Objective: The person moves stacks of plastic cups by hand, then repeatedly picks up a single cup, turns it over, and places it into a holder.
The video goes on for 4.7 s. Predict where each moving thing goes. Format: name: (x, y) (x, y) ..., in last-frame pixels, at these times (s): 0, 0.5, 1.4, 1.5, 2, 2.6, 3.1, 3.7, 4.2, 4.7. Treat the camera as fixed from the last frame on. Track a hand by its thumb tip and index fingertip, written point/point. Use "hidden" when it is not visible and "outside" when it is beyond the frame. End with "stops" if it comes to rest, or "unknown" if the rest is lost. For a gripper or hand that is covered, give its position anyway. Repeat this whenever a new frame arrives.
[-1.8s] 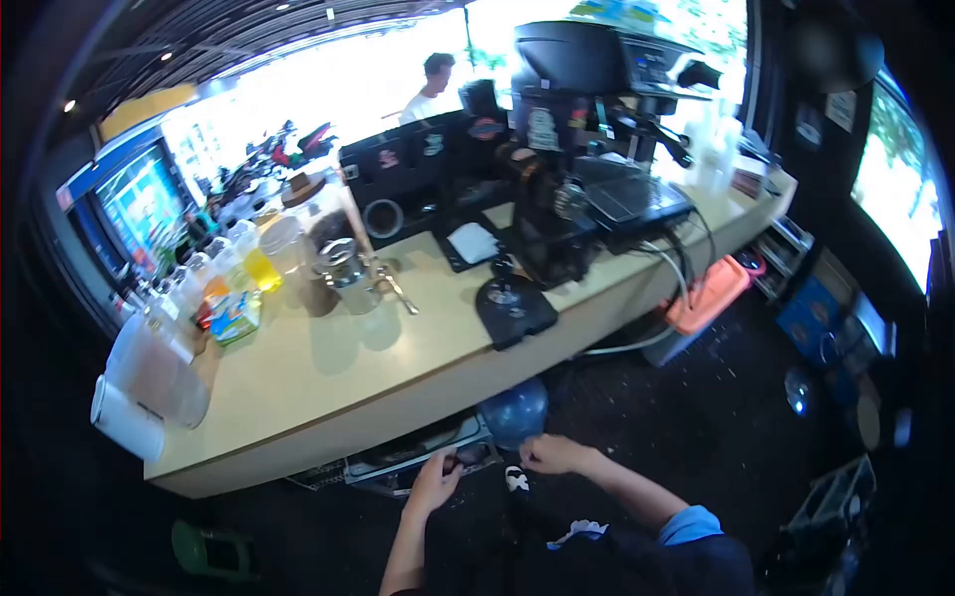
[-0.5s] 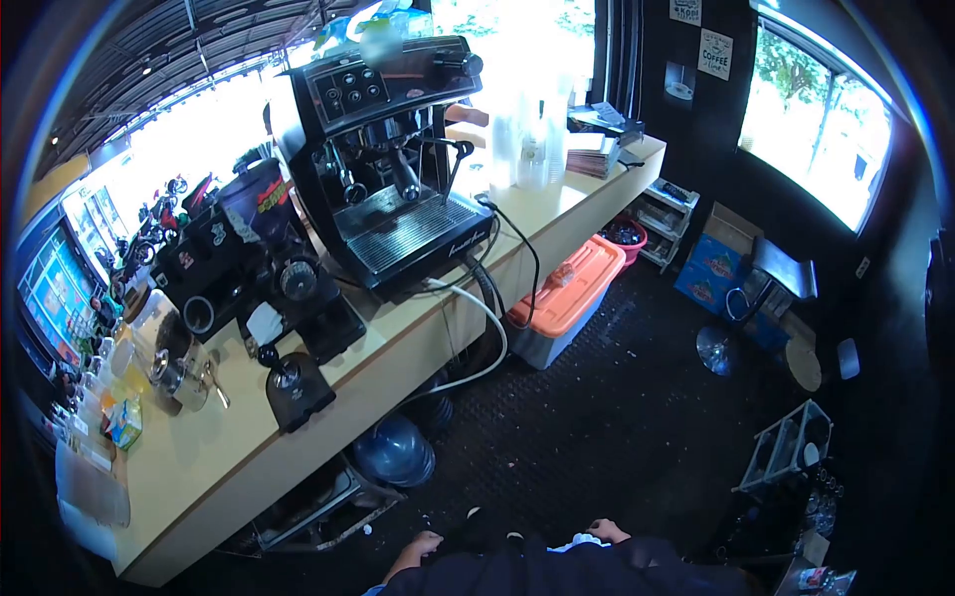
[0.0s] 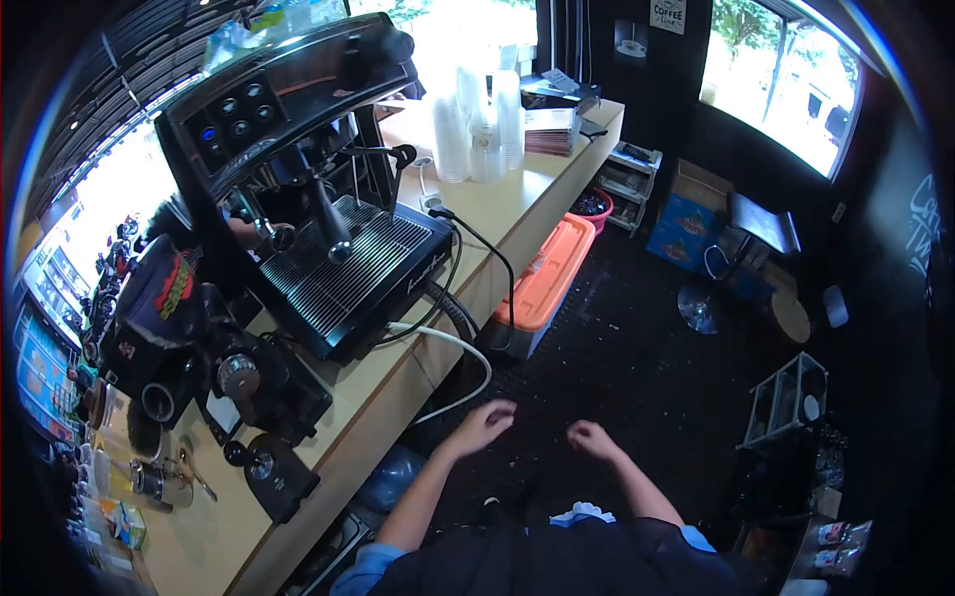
short stack of clear plastic cups: (486, 152) (486, 152) (491, 151) (493, 151) (479, 157) (476, 157) (471, 162) (477, 163) (482, 434) outside
tall stack of clear plastic cups: (510, 122) (510, 122) (510, 122) (510, 122) (510, 122) (504, 122) (506, 132) (516, 127) (508, 323) outside
left hand: (511, 421)/(514, 408) (529, 190)/(515, 177) (513, 179)/(475, 165) (518, 172)/(477, 165) (512, 177)/(475, 170) (508, 174)/(470, 168) (507, 183)/(467, 176) (520, 188)/(471, 172) (546, 439)/(466, 448) outside
right hand: (571, 436)/(568, 437) (533, 204)/(529, 200) (505, 177)/(502, 152) (505, 182)/(503, 157) (516, 165)/(526, 138) (510, 166)/(514, 137) (514, 179)/(512, 145) (529, 188)/(516, 144) (551, 389)/(492, 322) outside/(357, 593)

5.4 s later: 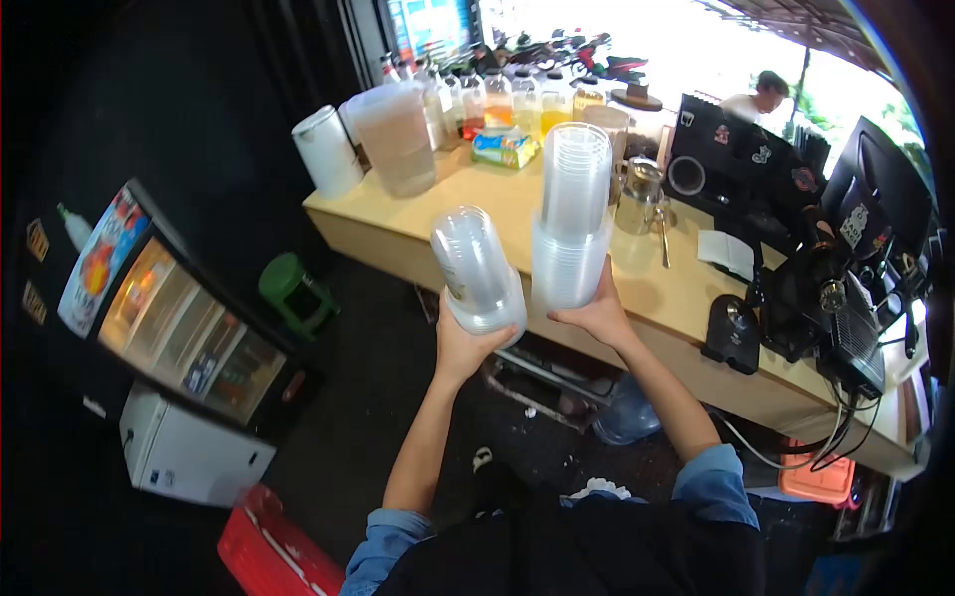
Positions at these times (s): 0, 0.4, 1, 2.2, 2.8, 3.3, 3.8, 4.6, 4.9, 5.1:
short stack of clear plastic cups: (477, 274) (479, 192) (480, 185) (477, 204) (478, 189) stops
tall stack of clear plastic cups: (571, 221) (556, 175) (546, 157) stops
bunch of clear cups with yellow logo: hidden hidden hidden (476, 125) (497, 205) (582, 230) (645, 258) (651, 261) stops
left hand: (514, 328)/(473, 283) (493, 237)/(466, 204) (493, 221)/(466, 186) (493, 222)/(462, 189) (455, 176)/(462, 147) (566, 230)/(558, 218) (654, 284)/(654, 226) (660, 291)/(659, 243) (657, 285)/(656, 236) (657, 283)/(658, 234)
right hand: (552, 317)/(584, 252) (531, 244)/(571, 201) (532, 213)/(561, 177) (457, 172)/(497, 127) (555, 208)/(520, 209) (613, 246)/(607, 239) (657, 274)/(649, 272) (667, 272)/(672, 256) (680, 270)/(682, 255) (677, 269)/(677, 257)

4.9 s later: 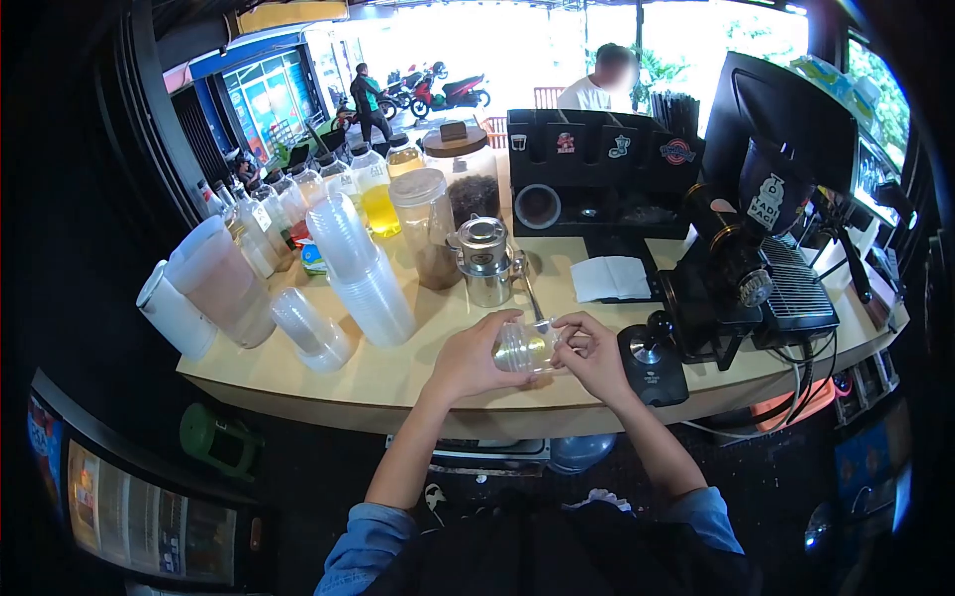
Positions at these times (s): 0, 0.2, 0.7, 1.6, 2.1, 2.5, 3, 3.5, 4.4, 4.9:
right hand: (556, 348)/(553, 328) (552, 349)/(548, 333) (529, 360)/(529, 341) (545, 345)/(538, 310) (532, 358)/(532, 310) (533, 355)/(527, 333) (521, 361)/(522, 340) (530, 363)/(531, 342) (538, 351)/(528, 321) (515, 363)/(516, 343)

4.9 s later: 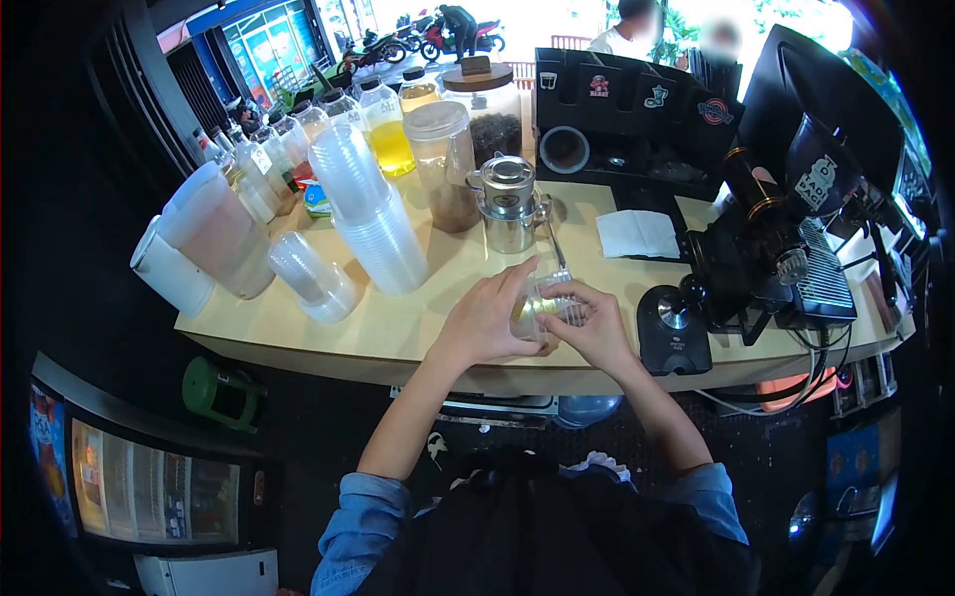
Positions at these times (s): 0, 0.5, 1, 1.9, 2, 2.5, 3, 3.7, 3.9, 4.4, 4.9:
bunch of clear cups with yellow logo: (540, 307) (541, 304) (524, 301) (540, 288) (541, 289) (540, 277) (546, 258) (549, 255) (533, 256) (530, 260) (570, 108)
left hand: (543, 345)/(537, 260) (524, 333)/(525, 283) (495, 342)/(474, 265) (518, 322)/(498, 256) (521, 321)/(499, 254) (529, 295)/(485, 242) (514, 236)/(489, 226) (522, 228)/(500, 216) (508, 230)/(501, 214) (535, 217)/(530, 201) (524, 90)/(508, 78)
right hand: (541, 319)/(543, 297) (575, 318)/(569, 270) (565, 308)/(560, 272) (583, 292)/(578, 253) (583, 296)/(578, 253) (574, 291)/(608, 233) (568, 293)/(617, 231) (563, 307)/(595, 221) (540, 322)/(580, 234) (549, 282)/(553, 245) (544, 121)/(568, 99)

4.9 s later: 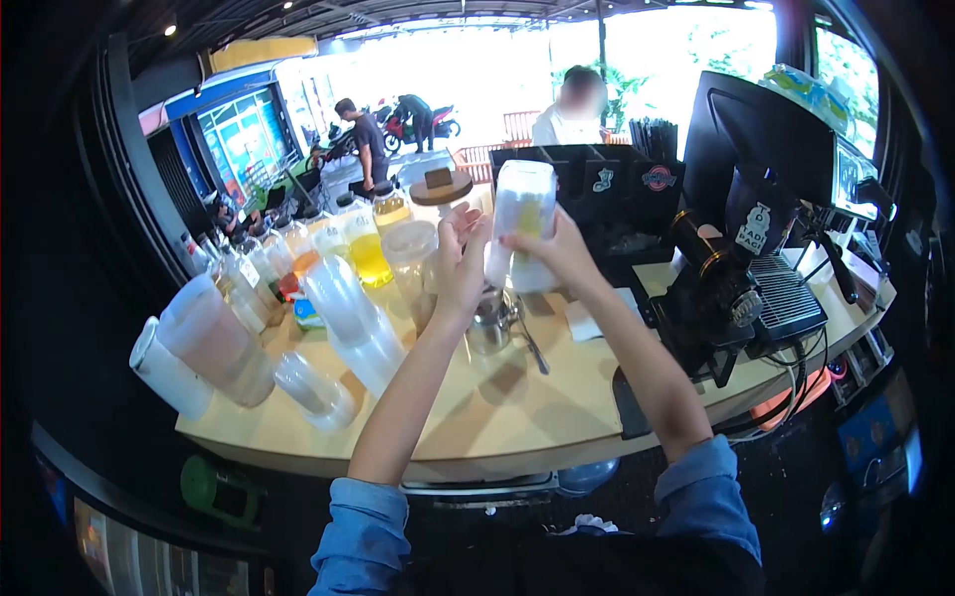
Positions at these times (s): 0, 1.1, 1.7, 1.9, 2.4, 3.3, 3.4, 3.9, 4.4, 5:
short stack of clear plastic cups: (315, 390) (315, 390) (315, 390) (315, 390) (315, 390) (316, 385) (316, 384) (311, 416) (312, 404) (244, 416)
bunch of clear cups with yellow logo: (525, 223) (518, 148) (513, 162) (515, 160) hidden hidden hidden hidden hidden hidden
bunch of clear cups with yellow logo: hidden hidden hidden hidden hidden hidden hidden (297, 368) (273, 342) (270, 440)
left hand: (484, 218)/(469, 203) (491, 137)/(471, 131) (494, 162)/(474, 151) (505, 170)/(481, 152) (391, 329)/(384, 323) (337, 437)/(293, 387) (337, 437)/(294, 388) (334, 430)/(294, 389) (335, 428)/(307, 397) (242, 444)/(241, 397)
right hand: (504, 241)/(522, 212) (513, 156)/(517, 116) (518, 177)/(518, 149) (525, 167)/(526, 154) (375, 204)/(377, 195) (314, 429)/(335, 379) (312, 429)/(334, 378) (295, 421)/(314, 366) (270, 403)/(290, 342) (302, 413)/(289, 444)

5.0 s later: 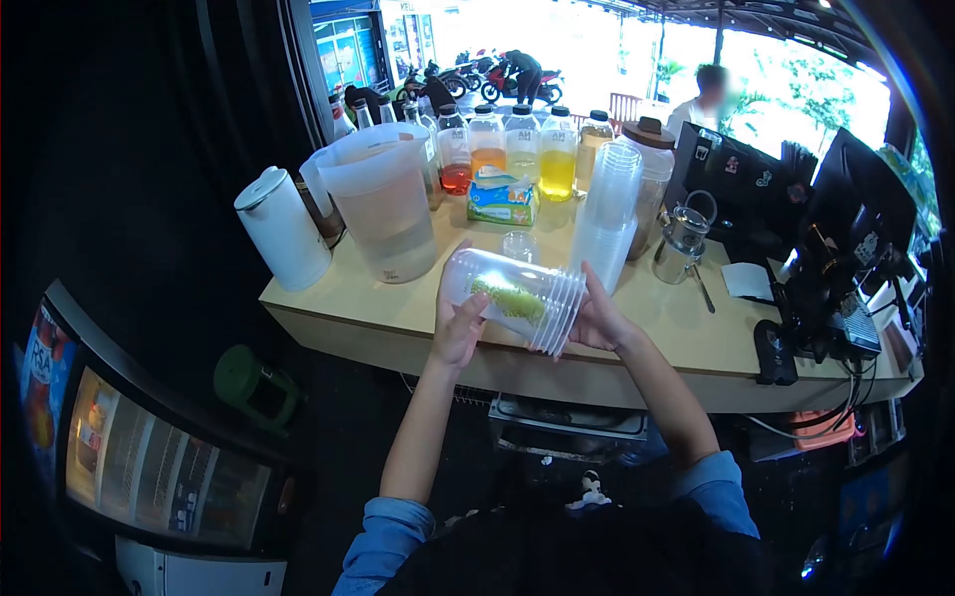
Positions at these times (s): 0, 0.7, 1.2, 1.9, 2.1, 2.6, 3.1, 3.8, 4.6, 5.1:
bunch of clear cups with yellow logo: (513, 299) (512, 303) (505, 312) (506, 319) (505, 320) (507, 323) (508, 319) (587, 281) (761, 120) (761, 134)
left hand: (485, 295)/(471, 247) (509, 337)/(474, 290) (500, 349)/(463, 297) (501, 355)/(465, 303) (501, 356)/(466, 304) (504, 358)/(470, 304) (507, 346)/(472, 300) (584, 287)/(546, 241) (772, 118)/(746, 80) (761, 133)/(747, 100)
right hand: (583, 272)/(529, 310) (568, 292)/(541, 298) (567, 297)/(546, 300) (567, 309)/(556, 294) (570, 309)/(562, 300) (561, 316)/(552, 281) (558, 329)/(551, 288) (616, 323)/(640, 260) (775, 166)/(787, 146) (772, 148)/(781, 135)

